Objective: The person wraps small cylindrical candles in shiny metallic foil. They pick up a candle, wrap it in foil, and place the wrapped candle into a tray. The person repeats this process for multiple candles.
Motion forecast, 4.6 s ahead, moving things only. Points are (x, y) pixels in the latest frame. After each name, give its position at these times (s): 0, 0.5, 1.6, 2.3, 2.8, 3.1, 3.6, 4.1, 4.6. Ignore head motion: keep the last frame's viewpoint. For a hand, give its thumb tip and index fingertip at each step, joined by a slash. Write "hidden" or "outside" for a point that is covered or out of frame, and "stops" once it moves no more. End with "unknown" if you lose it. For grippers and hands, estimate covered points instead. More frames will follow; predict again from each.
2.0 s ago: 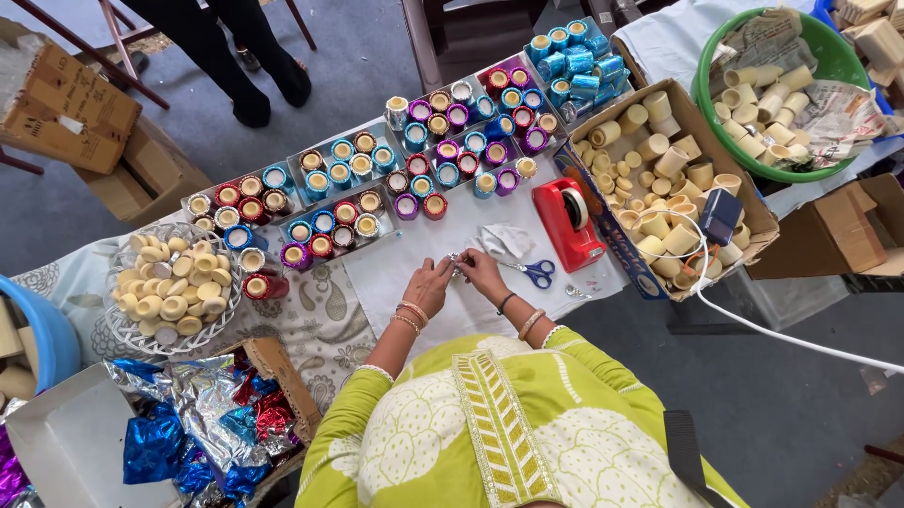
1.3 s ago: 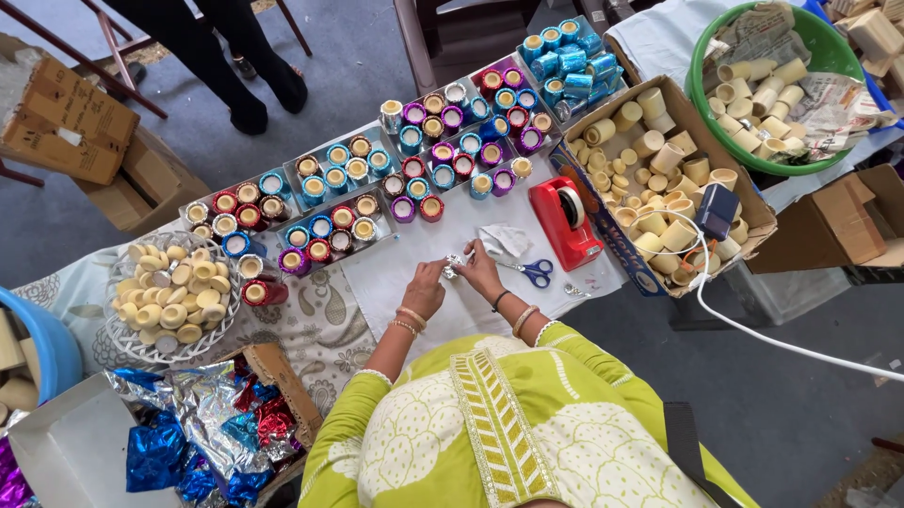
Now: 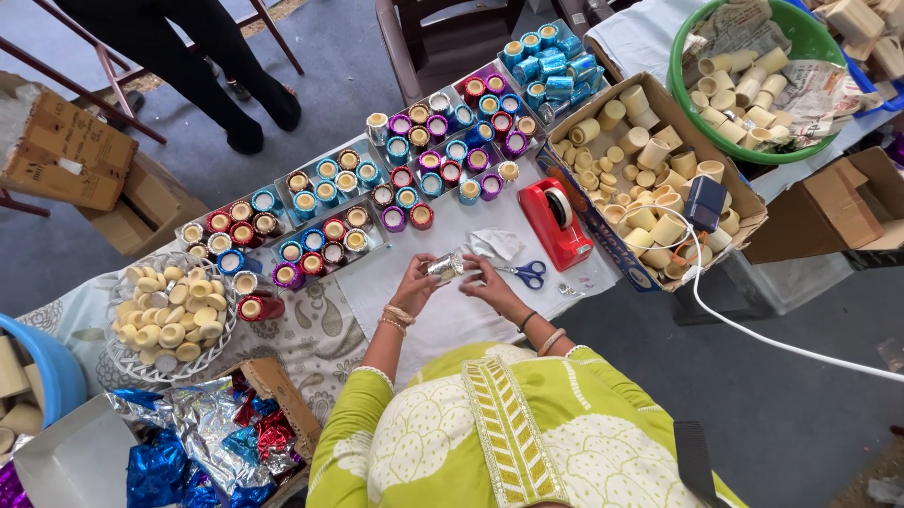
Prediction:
silver foil-wrapped candle: (445, 267) (449, 272) (437, 274) (426, 274) (437, 281) (433, 280) (433, 279) (434, 278) (424, 282)
left hand: (438, 278)/(434, 257) (421, 293)/(416, 275) (432, 270)/(433, 269) (422, 285)/(425, 278) (428, 283)/(425, 282) (425, 282)/(423, 283) (425, 283)/(425, 284) (428, 283)/(423, 284) (430, 297)/(428, 283)
right hand: (461, 285)/(463, 259) (445, 289)/(443, 260) (451, 287)/(444, 266) (450, 285)/(442, 266) (441, 297)/(438, 271) (448, 285)/(444, 267) (449, 278)/(447, 278) (454, 278)/(453, 272) (453, 287)/(454, 280)

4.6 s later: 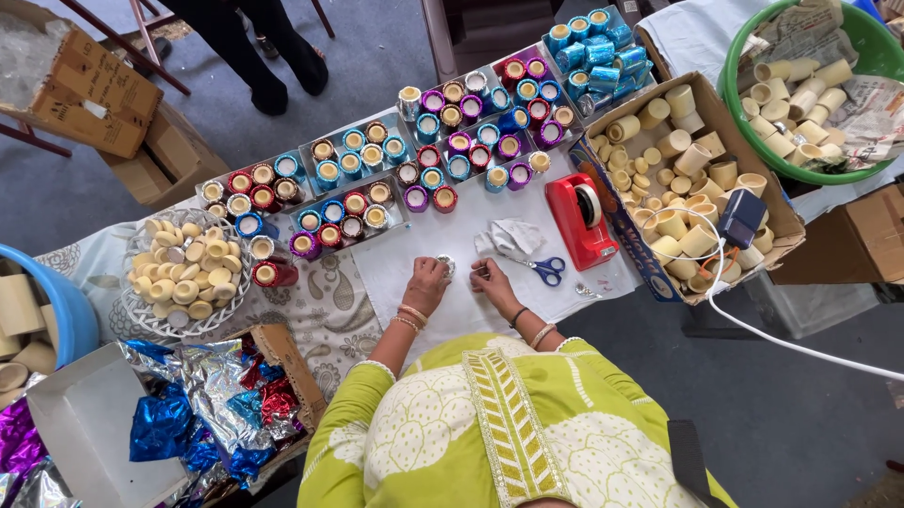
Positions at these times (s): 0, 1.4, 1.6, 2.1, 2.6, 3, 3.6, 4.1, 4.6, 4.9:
right hand: (471, 274)/(473, 268) (456, 274)/(455, 270) (452, 269)/(452, 262) (456, 267)/(453, 263) (457, 266)/(453, 265) (460, 267)/(455, 266) (457, 269)/(451, 264) (451, 268)/(449, 266) (449, 270)/(451, 268) (451, 274)/(454, 273)

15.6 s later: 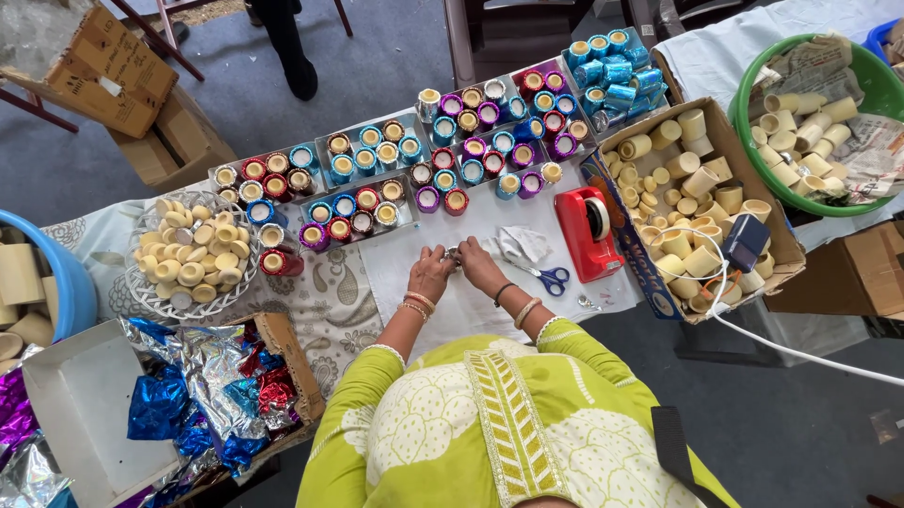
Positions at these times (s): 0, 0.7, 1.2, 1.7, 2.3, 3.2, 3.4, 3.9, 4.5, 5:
right hand: (458, 257)/(460, 253) (461, 246)/(463, 245) (451, 252)/(451, 246) (453, 245)/(454, 240) (484, 227)/(480, 234) (477, 252)/(477, 251) (469, 251)/(471, 251) (463, 268)/(459, 264) (465, 270)/(462, 264) (469, 273)/(464, 270)

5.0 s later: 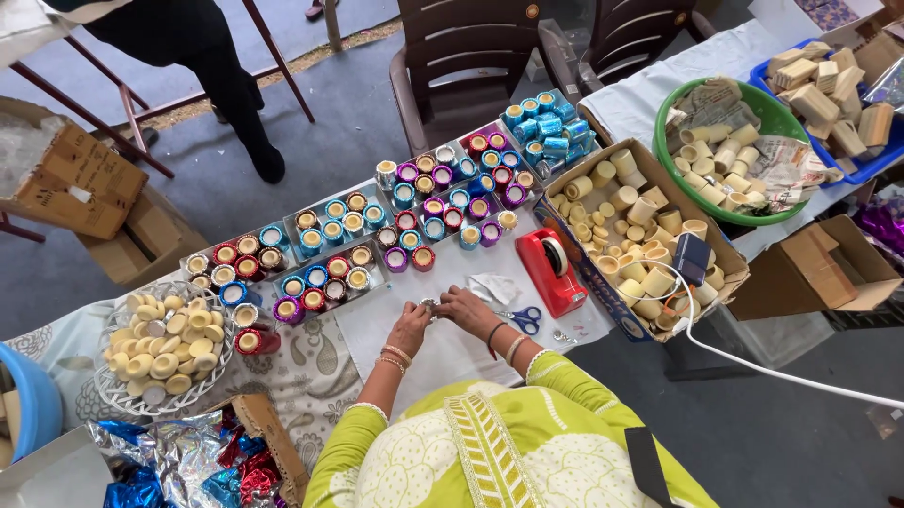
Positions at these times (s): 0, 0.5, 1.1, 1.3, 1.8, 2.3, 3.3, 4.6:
left hand: (425, 320)/(432, 313) (431, 321)/(437, 307) (432, 319)/(433, 311) (432, 321)/(433, 312) (429, 321)/(429, 312) (426, 309)/(416, 294) (421, 314)/(424, 307) (433, 304)/(428, 289)
right hand: (440, 317)/(435, 314) (436, 312)/(434, 306) (442, 306)/(435, 298) (445, 307)/(439, 301) (475, 327)/(482, 329) (479, 344)/(482, 343) (453, 342)/(450, 309) (437, 320)/(439, 284)

